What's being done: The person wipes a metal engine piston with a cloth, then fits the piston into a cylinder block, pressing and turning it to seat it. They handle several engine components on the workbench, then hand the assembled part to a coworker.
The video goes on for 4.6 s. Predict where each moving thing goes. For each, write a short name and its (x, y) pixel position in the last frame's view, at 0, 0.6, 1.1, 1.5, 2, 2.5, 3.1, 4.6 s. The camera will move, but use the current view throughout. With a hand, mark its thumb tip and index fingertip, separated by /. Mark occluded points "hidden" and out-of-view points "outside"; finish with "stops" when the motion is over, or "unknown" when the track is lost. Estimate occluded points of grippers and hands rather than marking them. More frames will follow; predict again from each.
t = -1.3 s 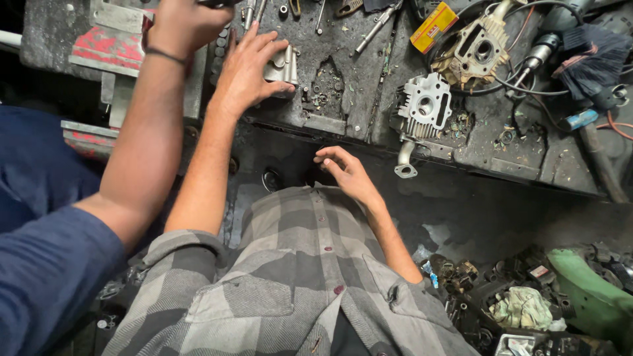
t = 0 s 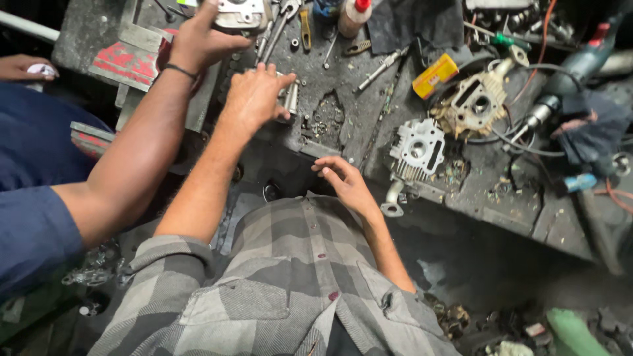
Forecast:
thin metal piston ring: (316, 175) (330, 162) (307, 121) (297, 80) (235, 71) (238, 62) (238, 76) (225, 142)
left hand: (285, 118)/(291, 78) (287, 112)/(290, 77) (289, 115)/(290, 75) (289, 115)/(286, 78) (239, 77)/(236, 72) (241, 67)/(240, 60) (240, 82)/(238, 75) (228, 146)/(230, 157)
right hand: (324, 171)/(317, 163) (342, 150)/(333, 145) (321, 109)/(314, 105) (307, 69)/(303, 63) (290, 90)/(290, 64) (294, 66)/(279, 37) (314, 84)/(289, 84) (287, 87)/(283, 68)

